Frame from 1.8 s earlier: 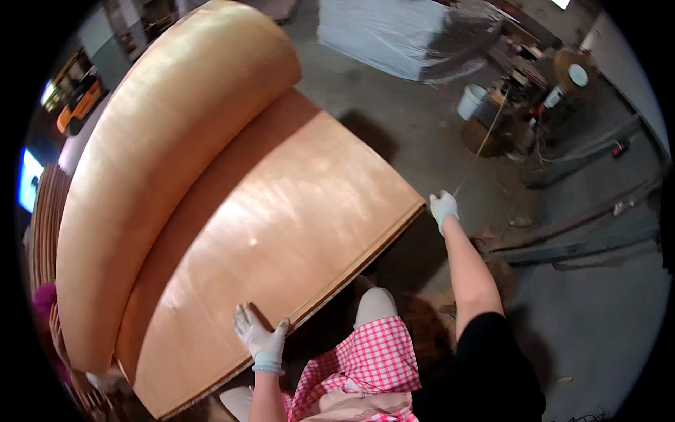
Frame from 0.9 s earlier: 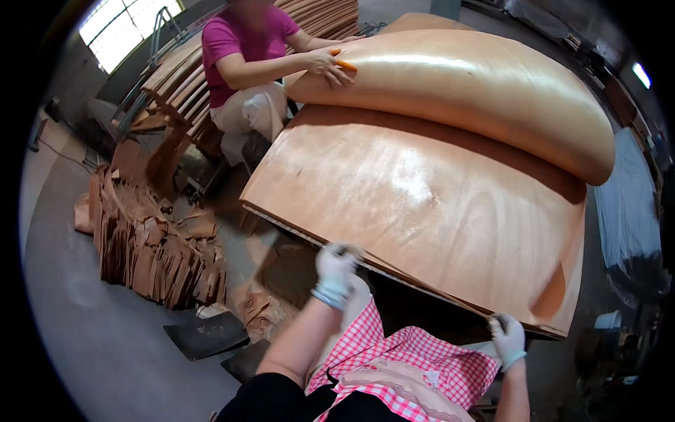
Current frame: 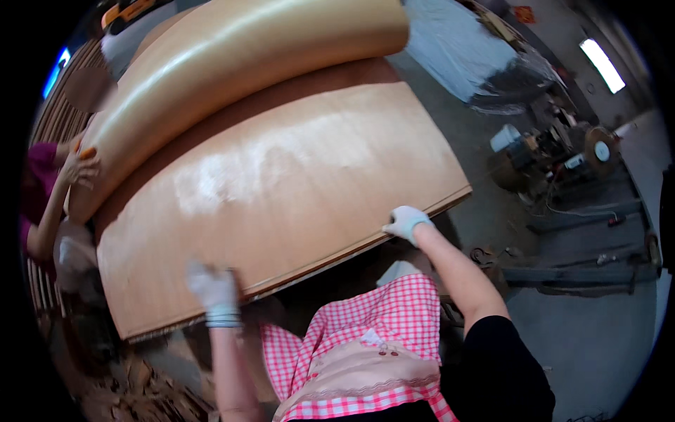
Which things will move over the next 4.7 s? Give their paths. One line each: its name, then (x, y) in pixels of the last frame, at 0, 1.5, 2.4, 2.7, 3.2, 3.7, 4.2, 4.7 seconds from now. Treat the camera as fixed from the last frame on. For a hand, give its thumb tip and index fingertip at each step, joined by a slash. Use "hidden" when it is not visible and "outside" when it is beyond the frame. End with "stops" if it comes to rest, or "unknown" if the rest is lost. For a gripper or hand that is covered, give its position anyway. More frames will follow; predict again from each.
thin brown paper tape: (337, 251) (435, 239) (268, 291) (231, 299) (247, 288) (336, 251) (415, 212) (492, 179)
left hand: (224, 270)/(196, 262) (360, 288)/(356, 280) (183, 317)/(180, 318) (138, 327)/(138, 328) (131, 333)/(128, 334) (251, 267)/(210, 250) (242, 278)/(203, 255) (226, 274)/(198, 260)
right hand: (385, 230)/(393, 223) (356, 290)/(352, 288) (394, 241)/(394, 239) (378, 238)/(385, 235) (376, 228)/(385, 223) (361, 239)/(370, 234) (456, 194)/(455, 191) (450, 194)/(453, 194)

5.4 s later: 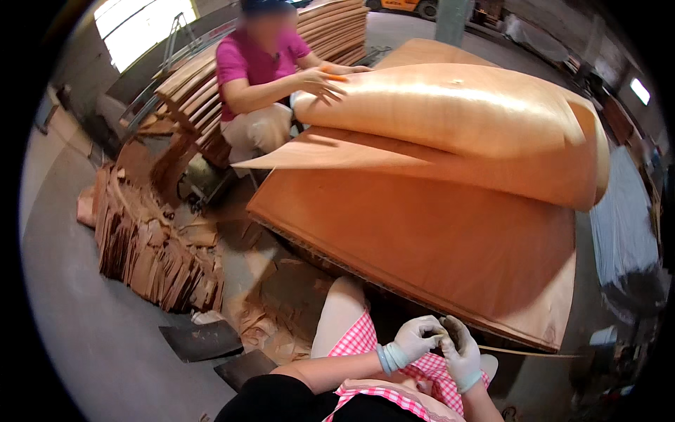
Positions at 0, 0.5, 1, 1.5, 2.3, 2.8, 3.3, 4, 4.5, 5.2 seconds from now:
thin brown paper tape: (512, 351) (406, 290) (360, 274) (421, 300) (518, 333) (572, 349) (523, 355) (370, 273) (402, 290) (499, 324)
left hand: (441, 339)/(444, 337) (324, 244)/(321, 244) (262, 211)/(257, 212) (261, 208)/(246, 198) (441, 304)/(445, 265) (448, 296)/(447, 271) (458, 346)/(459, 342) (265, 210)/(260, 211) (255, 212)/(248, 208) (420, 295)/(415, 254)
right hand: (445, 338)/(449, 319) (503, 338)/(503, 337) (475, 323)/(477, 326) (483, 327)/(491, 330) (548, 345)/(548, 343) (548, 338)/(549, 341) (458, 346)/(457, 341) (499, 330)/(502, 331) (484, 321)/(492, 322) (530, 335)/(530, 334)

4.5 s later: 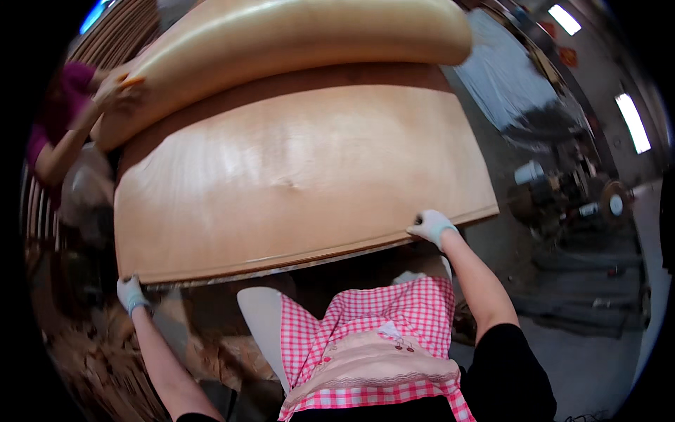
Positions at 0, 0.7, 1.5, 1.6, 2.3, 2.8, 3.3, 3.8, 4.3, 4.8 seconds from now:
thin brown paper tape: (306, 252) (427, 225) (491, 232) (495, 241) (269, 255) (279, 256) (383, 238) (451, 221) (510, 208) (470, 250)
left hand: (135, 273)/(129, 274) (327, 246)/(295, 210) (409, 271)/(405, 257) (407, 280)/(409, 268) (146, 266)/(144, 267) (137, 270)/(135, 268) (361, 237)/(333, 205) (346, 242)/(321, 205) (366, 239)/(359, 224) (369, 282)/(368, 280)
right hand: (409, 231)/(418, 226) (466, 218)/(464, 216) (416, 263)/(411, 256) (408, 281)/(402, 274) (446, 230)/(447, 228) (418, 233)/(426, 229) (399, 234)/(404, 232) (491, 212)/(490, 209) (460, 220)/(459, 218) (376, 281)/(368, 259)

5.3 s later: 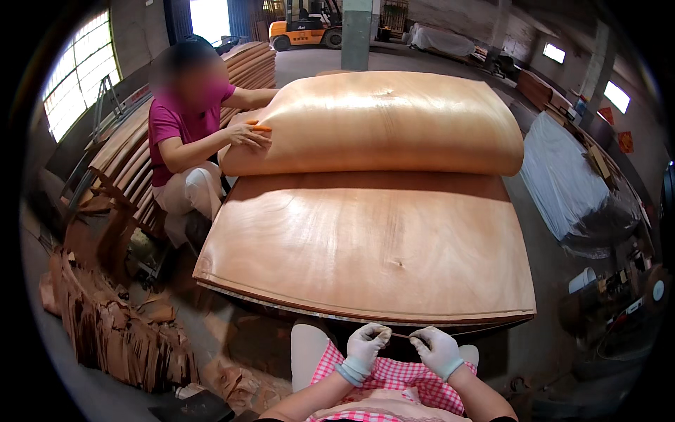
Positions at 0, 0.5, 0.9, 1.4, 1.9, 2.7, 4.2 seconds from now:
thin brown paper tape: (401, 335) (408, 333) (410, 325) (398, 325) (387, 326) (307, 306) (478, 315)
left hand: (386, 331)/(387, 330) (393, 331)/(392, 328) (375, 322)/(374, 317) (356, 320)/(354, 320) (333, 317)/(331, 317) (207, 274)/(204, 275) (388, 313)/(374, 279)
right hand: (414, 341)/(413, 337) (426, 337)/(425, 334) (444, 331)/(443, 329) (441, 330)/(441, 329) (443, 333)/(443, 332) (432, 316)/(437, 318) (519, 311)/(517, 310)

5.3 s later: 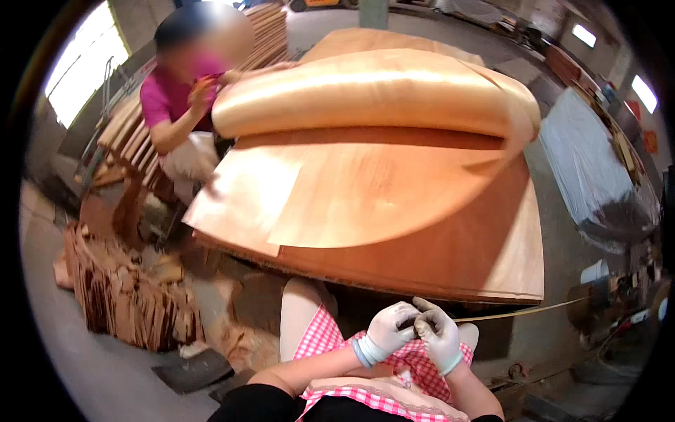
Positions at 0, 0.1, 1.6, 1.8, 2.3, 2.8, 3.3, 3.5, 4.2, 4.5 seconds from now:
thin brown paper tape: (506, 313) (501, 315) (412, 218) (413, 219) (422, 192) (389, 245) (407, 241) (409, 241) (416, 236) (398, 258)
left hand: (417, 329)/(420, 317) (412, 329)/(414, 319) (315, 203)/(303, 185) (311, 205)/(301, 187) (314, 203)/(304, 187) (276, 222)/(247, 215) (294, 225)/(262, 211) (299, 228)/(266, 212) (288, 223)/(259, 214) (280, 231)/(276, 227)
right hand: (417, 325)/(417, 322) (411, 325)/(411, 325) (335, 200)/(338, 208) (326, 204)/(330, 206) (352, 175)/(354, 178) (311, 231)/(313, 238) (328, 234)/(332, 242) (327, 235)/(331, 244) (331, 215)/(336, 219) (321, 236)/(323, 243)

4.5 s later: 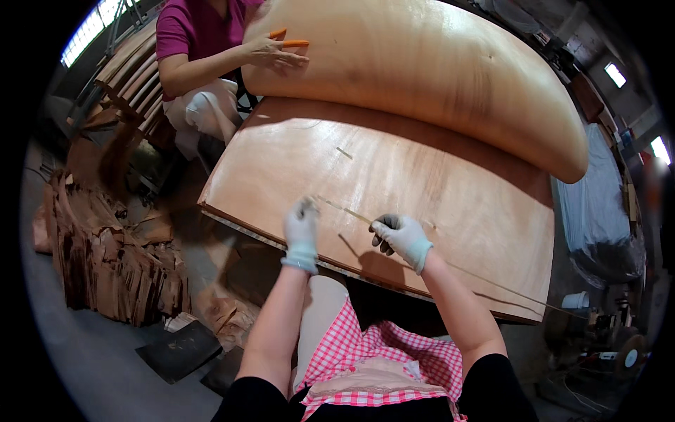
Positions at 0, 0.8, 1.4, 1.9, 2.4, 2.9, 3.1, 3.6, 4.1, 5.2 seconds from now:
thin brown paper tape: (454, 268) (329, 246) (351, 266) (422, 286) (472, 298) (554, 313) (564, 327) (539, 336) (498, 324) (355, 264)
left hand: (315, 205)/(310, 199) (216, 197)/(213, 198) (208, 200)/(203, 196) (330, 231)/(314, 199) (414, 277)/(407, 235) (402, 276)/(398, 234) (404, 270)/(399, 236) (467, 338)/(471, 323) (422, 311)/(427, 304) (207, 198)/(202, 194)
right hand: (373, 225)/(371, 232) (457, 289)/(457, 292) (463, 299)/(470, 301) (452, 296)/(461, 298) (501, 308)/(498, 305) (526, 314)/(528, 315) (536, 319)/(534, 321) (471, 337)/(471, 335) (427, 313)/(425, 307) (482, 305)/(487, 304)

